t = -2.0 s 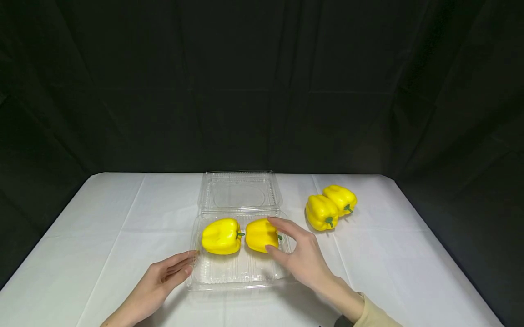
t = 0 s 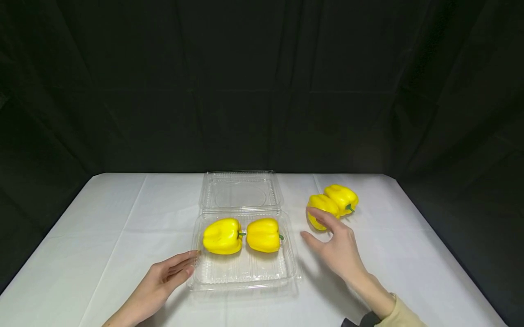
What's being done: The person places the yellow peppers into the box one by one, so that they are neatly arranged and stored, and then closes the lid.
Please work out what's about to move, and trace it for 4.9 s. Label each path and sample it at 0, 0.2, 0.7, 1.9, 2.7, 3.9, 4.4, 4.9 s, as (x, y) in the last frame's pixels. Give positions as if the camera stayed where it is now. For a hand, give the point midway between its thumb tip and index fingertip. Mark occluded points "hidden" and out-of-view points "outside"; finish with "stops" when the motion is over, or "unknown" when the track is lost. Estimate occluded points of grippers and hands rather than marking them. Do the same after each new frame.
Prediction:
right hand: (314, 219) (317, 217) (324, 213) (336, 209) stops

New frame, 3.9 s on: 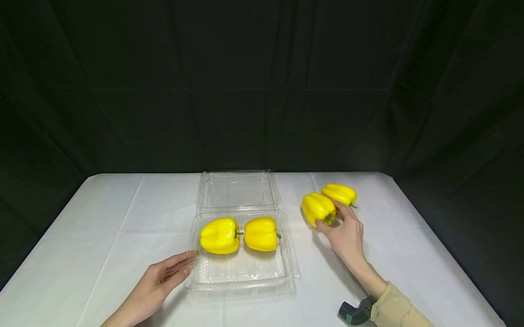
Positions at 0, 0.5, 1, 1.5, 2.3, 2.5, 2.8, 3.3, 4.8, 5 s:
yellow bell pepper: (318, 210) (317, 210) (316, 209) (315, 208) (312, 208) (311, 208) (308, 209) (304, 210) (287, 219) (283, 222)
right hand: (332, 209) (331, 209) (330, 207) (329, 207) (327, 206) (326, 206) (324, 206) (320, 208) (306, 216) (303, 219)

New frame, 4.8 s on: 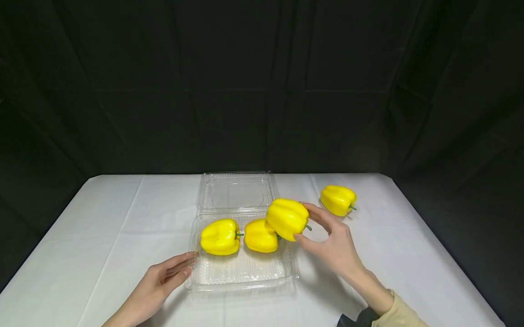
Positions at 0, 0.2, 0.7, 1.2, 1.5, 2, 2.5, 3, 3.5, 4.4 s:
yellow bell pepper: (287, 220) (283, 222) (278, 226) (266, 235) (259, 239) (251, 244) (243, 249) (236, 253) (228, 259) (219, 262)
right hand: (306, 217) (303, 220) (297, 223) (287, 231) (281, 234) (273, 240) (267, 243) (260, 247) (252, 253) (245, 257)

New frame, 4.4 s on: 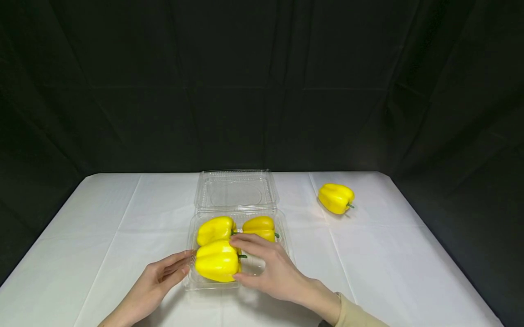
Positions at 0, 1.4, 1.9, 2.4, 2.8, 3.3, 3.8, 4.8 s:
right hand: (243, 255) (243, 254) (264, 240) (274, 239) (283, 236) (294, 227) (299, 223) (312, 212)

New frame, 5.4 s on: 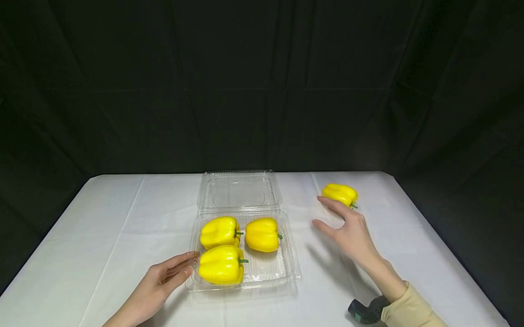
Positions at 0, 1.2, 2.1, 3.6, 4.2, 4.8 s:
right hand: (324, 207) (343, 200) (354, 195) stops

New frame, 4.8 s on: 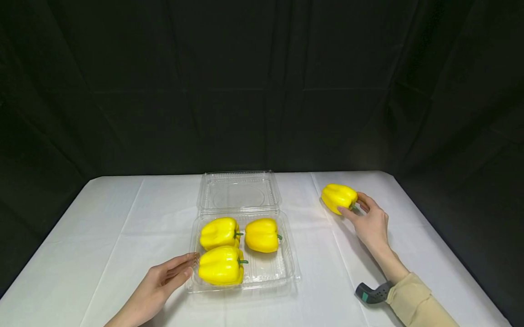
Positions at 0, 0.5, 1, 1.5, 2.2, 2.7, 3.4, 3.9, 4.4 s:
yellow bell pepper: (339, 199) (339, 198) (336, 200) (332, 201) (326, 204) (324, 208) (319, 211) (314, 213) (305, 219)
right hand: (355, 198) (355, 197) (353, 198) (349, 199) (343, 203) (341, 207) (337, 210) (333, 212) (325, 217)

